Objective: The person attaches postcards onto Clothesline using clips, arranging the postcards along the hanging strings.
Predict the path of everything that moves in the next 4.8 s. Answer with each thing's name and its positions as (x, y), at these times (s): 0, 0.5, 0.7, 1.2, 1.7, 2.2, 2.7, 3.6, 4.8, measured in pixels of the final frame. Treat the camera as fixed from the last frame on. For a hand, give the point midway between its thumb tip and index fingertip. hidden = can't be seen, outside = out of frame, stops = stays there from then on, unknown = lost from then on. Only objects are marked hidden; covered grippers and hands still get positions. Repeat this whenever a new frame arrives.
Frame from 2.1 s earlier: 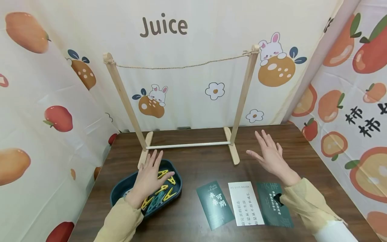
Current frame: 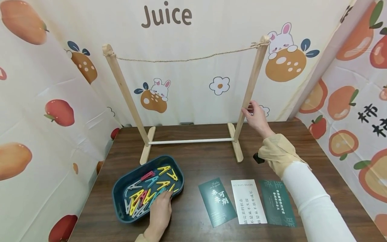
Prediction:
dark blue plastic basket of clips: (148, 188) (149, 187) (151, 185) (160, 179) (170, 173) (176, 168) (182, 166) (188, 162) (188, 162)
wooden clothesline rack with twine: (191, 141) (191, 141) (190, 141) (191, 141) (192, 141) (198, 142) (202, 142) (207, 140) (207, 140)
left hand: (172, 198) (170, 198) (170, 198) (176, 196) (185, 191) (191, 187) (197, 184) (203, 180) (200, 172)
right hand: (245, 105) (245, 106) (245, 106) (245, 106) (248, 106) (254, 107) (260, 106) (266, 104) (270, 112)

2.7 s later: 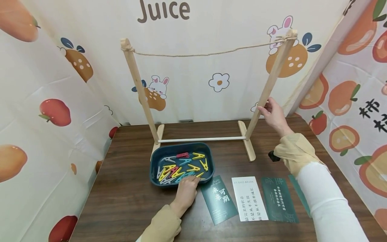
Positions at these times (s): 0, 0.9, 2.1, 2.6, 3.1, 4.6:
left hand: (197, 182) (204, 178) (200, 171) (196, 163) stops
right hand: (261, 103) (267, 101) (270, 109) (258, 125) (233, 147) (218, 164)

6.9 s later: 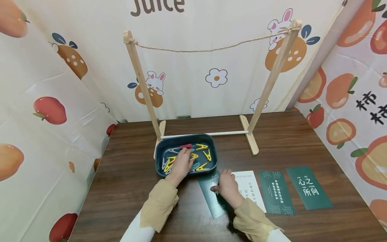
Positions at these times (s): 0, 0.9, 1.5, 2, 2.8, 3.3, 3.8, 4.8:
dark green postcard reading 未来可期: (216, 195) (216, 195) (217, 198) (217, 201) (218, 194) (210, 175) (200, 156) (185, 122)
yellow clip: (193, 156) (194, 158) (194, 157) (196, 156) (195, 151) (188, 140) (177, 124) (164, 88)
left hand: (193, 157) (194, 159) (194, 159) (196, 158) (195, 154) (190, 143) (179, 127) (168, 87)
right hand: (218, 184) (219, 187) (221, 190) (224, 190) (227, 185) (221, 168) (210, 150) (195, 114)

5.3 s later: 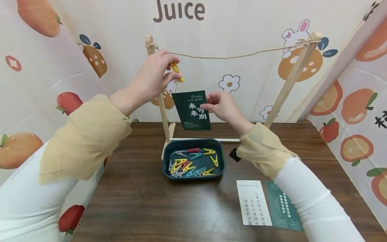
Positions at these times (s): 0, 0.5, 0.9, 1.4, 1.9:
dark green postcard reading 未来可期: (192, 111) (182, 96) (178, 89) (175, 83) (173, 78)
yellow clip: (177, 71) (172, 52) (169, 44) (168, 40) (169, 39)
left hand: (180, 69) (174, 48) (171, 39) (170, 34) (171, 32)
right hand: (203, 105) (193, 91) (190, 84) (187, 78) (184, 73)

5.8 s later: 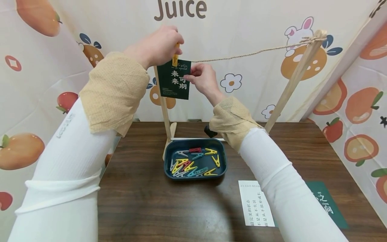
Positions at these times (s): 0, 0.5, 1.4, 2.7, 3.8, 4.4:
left hand: (181, 47) (184, 40) (176, 56) (193, 134) (200, 162) (201, 170)
right hand: (185, 74) (190, 76) (206, 97) (221, 141) (226, 154) (226, 160)

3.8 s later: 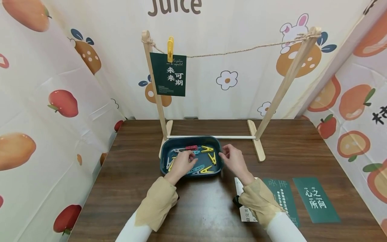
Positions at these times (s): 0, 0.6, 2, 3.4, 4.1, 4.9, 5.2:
teal clip: (198, 168) (198, 168) (200, 165) (196, 162) (198, 158) stops
left hand: (196, 160) (197, 168) (196, 169) (196, 164) (197, 160) stops
right hand: (222, 152) (222, 157) (222, 160) (254, 178) (258, 189) (256, 192) (256, 193)

